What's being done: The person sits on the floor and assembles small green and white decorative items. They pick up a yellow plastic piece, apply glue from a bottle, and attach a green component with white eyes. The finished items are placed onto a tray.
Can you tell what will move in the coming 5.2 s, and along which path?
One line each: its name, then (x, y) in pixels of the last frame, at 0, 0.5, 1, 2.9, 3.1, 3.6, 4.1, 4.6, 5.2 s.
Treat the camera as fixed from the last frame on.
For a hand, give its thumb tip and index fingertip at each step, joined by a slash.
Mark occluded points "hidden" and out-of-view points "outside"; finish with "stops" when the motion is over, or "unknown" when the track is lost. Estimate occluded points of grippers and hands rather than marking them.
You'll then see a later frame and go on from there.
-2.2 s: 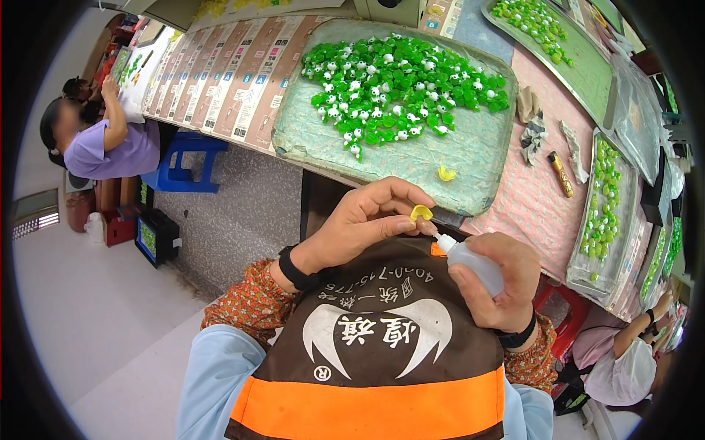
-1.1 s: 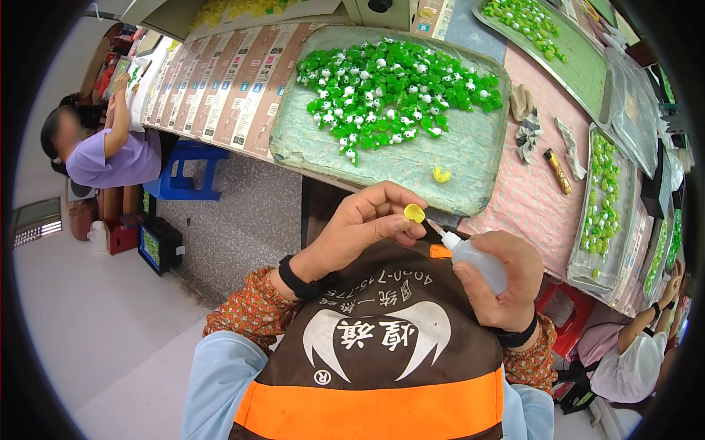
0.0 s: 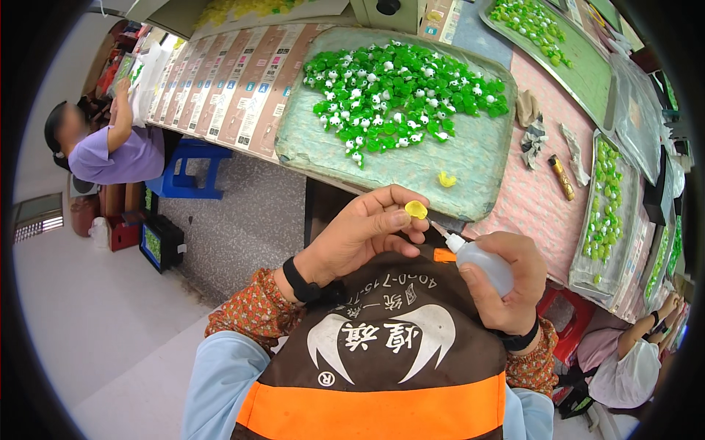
yellow plastic shell: (415, 209) (403, 198) (410, 199) (448, 181) (446, 179) (457, 206) (456, 204) (439, 193) (422, 190)
white glue bottle: (483, 265) (487, 244) (490, 227) (500, 187) (507, 189) (500, 196) (505, 195) (501, 219) (485, 243)
left hand: (405, 213)/(421, 206) (410, 206)/(429, 188) (401, 186)/(433, 183) (432, 185)/(447, 170) (441, 188)/(454, 175) (448, 206)/(459, 197) (448, 206)/(458, 197) (421, 187)/(441, 184) (402, 178)/(427, 178)
right hand: (461, 268)/(482, 243) (470, 247)/(491, 214) (471, 237)/(492, 198) (476, 189)/(490, 171) (482, 191)/(492, 177) (477, 200)/(486, 182) (481, 196)/(491, 180) (487, 228)/(502, 197) (466, 258)/(485, 215)

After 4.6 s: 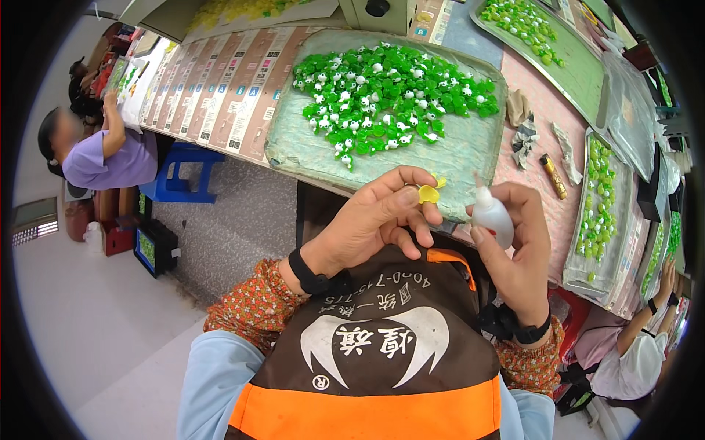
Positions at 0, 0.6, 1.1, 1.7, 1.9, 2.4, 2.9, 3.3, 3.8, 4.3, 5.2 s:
yellow plastic shell: (428, 195) (412, 192) (404, 188) (404, 192) (405, 193) (408, 193) (411, 192) (411, 193) (411, 191) (390, 179) (383, 183)
white glue bottle: (491, 219) (475, 244) (460, 264) (456, 261) (453, 260) (453, 258) (453, 256) (487, 242) (547, 181) stops
left hand: (410, 189)/(431, 185) (391, 180)/(416, 180) (385, 185)/(413, 169) (387, 190)/(419, 175) (388, 190)/(420, 178) (393, 190)/(422, 178) (400, 189)/(423, 180) (400, 188)/(422, 180) (396, 185)/(423, 180) (374, 175)/(402, 166) (366, 182)/(395, 167)
right hand: (477, 228)/(492, 197) (457, 259)/(475, 216) (436, 276)/(456, 233) (433, 269)/(452, 227) (433, 268)/(451, 227) (432, 265)/(450, 225) (435, 262)/(451, 223) (467, 246)/(493, 207) (539, 185)/(553, 164) (558, 209)/(580, 196) (459, 145)/(458, 137)

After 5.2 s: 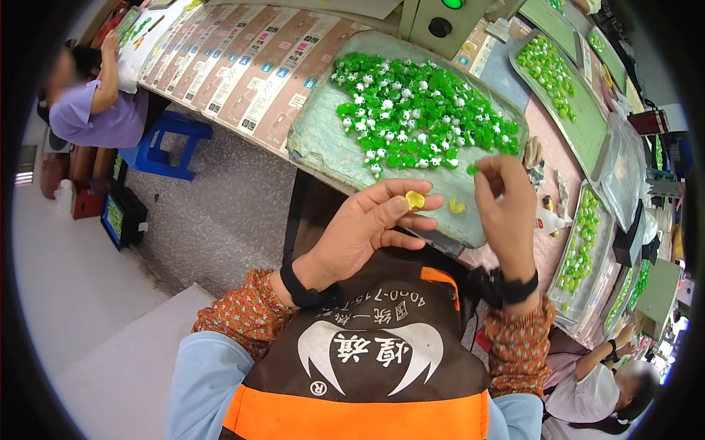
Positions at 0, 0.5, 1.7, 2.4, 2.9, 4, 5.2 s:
yellow plastic shell: (414, 200) (426, 212) (426, 226) (430, 222) (423, 218) (415, 213) (422, 218)
green and white figurine: (471, 169) (433, 223) (434, 229) (457, 230) (480, 208) hidden (433, 226)
left hand: (402, 197)/(425, 187) (416, 214)/(433, 191) (422, 240)/(428, 213) (421, 233)/(428, 210) (415, 227)/(422, 206) (406, 217)/(414, 201) (413, 225)/(421, 204)
right hand: (482, 177)/(483, 169) (438, 238)/(447, 227) (438, 244)/(447, 235) (463, 243)/(476, 229) (489, 211)/(490, 206) (476, 222)/(476, 210) (438, 241)/(449, 230)

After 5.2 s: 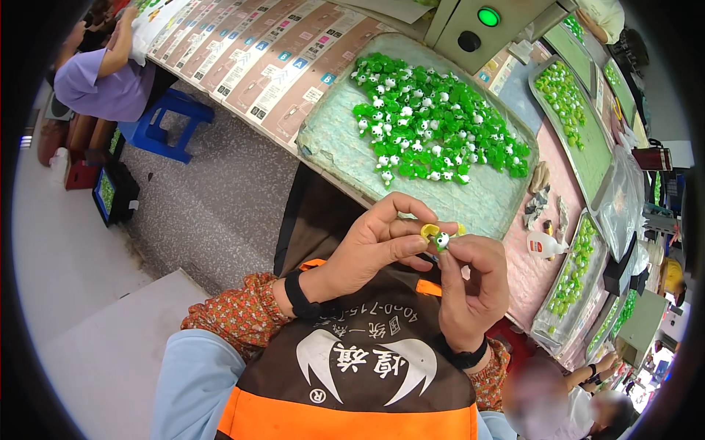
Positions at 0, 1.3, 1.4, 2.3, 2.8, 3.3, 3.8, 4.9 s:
yellow plastic shell: (430, 232) (434, 241) (433, 242) (434, 246) (435, 239) (429, 239) stops
green and white figurine: (441, 241) (438, 243) (437, 244) (437, 247) (437, 241) (432, 243) (428, 247) (435, 245)
left hand: (421, 238)/(430, 217) (427, 250)/(439, 231) (426, 251)/(439, 233) (427, 253)/(441, 233) (426, 247)/(443, 226) (422, 248)/(433, 229) (416, 252)/(425, 235) (418, 254)/(424, 232)

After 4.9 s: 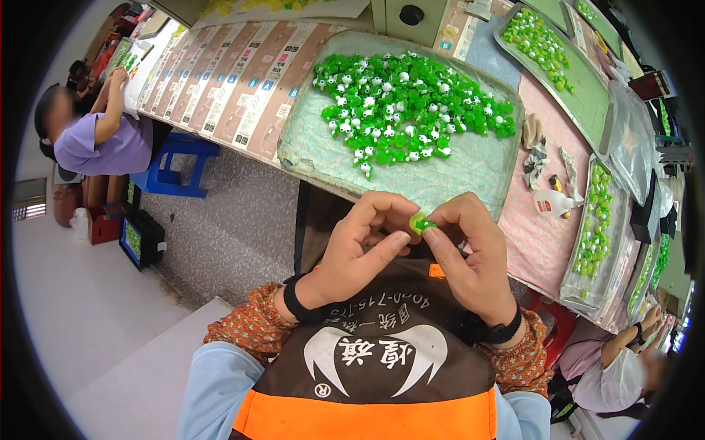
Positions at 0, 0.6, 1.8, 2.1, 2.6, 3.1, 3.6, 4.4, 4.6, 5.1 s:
yellow plastic shell: (416, 223) (411, 233) (409, 259) (409, 260) (409, 262) (409, 264) (409, 266) (409, 267) (410, 266) (406, 245)
green and white figurine: (423, 224) (414, 232) (412, 256) (412, 257) (412, 259) (412, 261) (414, 263) (414, 264) (414, 264) (409, 244)
left hand: (407, 238)/(410, 214) (403, 236)/(406, 224) (404, 255)/(398, 248) (403, 256)/(398, 249) (405, 257)/(399, 250) (405, 258)/(398, 250) (407, 257)/(400, 251) (407, 257)/(402, 252) (407, 257)/(402, 252) (400, 234)/(406, 234)
right hand: (433, 233)/(436, 223) (422, 243)/(424, 230) (414, 263)/(424, 263) (414, 264)/(424, 264) (415, 267)/(424, 267) (416, 267)/(425, 269) (416, 270)/(427, 270) (418, 270)/(429, 273) (418, 270)/(429, 273) (414, 258)/(424, 254)

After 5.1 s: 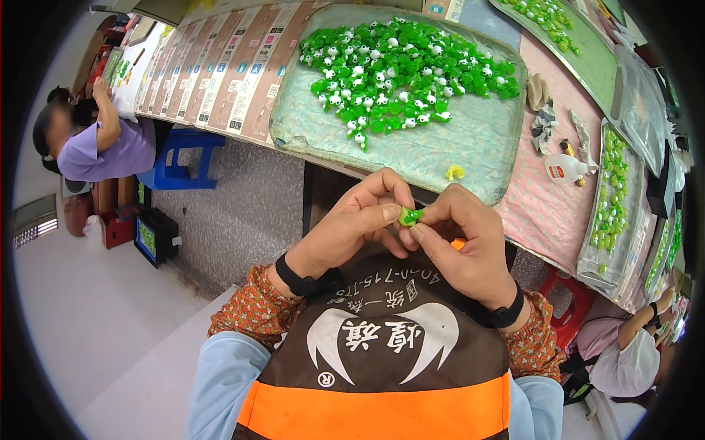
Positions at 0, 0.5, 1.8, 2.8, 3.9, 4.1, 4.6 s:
left hand: (400, 206)/(407, 206) (394, 205)/(406, 203) (393, 208)/(396, 206) (395, 214)/(394, 207) (348, 214)/(355, 213) (375, 198)/(386, 195) (404, 207)/(409, 199)
right hand: (417, 231)/(427, 226) (417, 231)/(416, 209) (418, 227)/(415, 208) (418, 230)/(416, 214) (460, 240)/(453, 239) (440, 229)/(437, 201) (405, 195)/(403, 171)

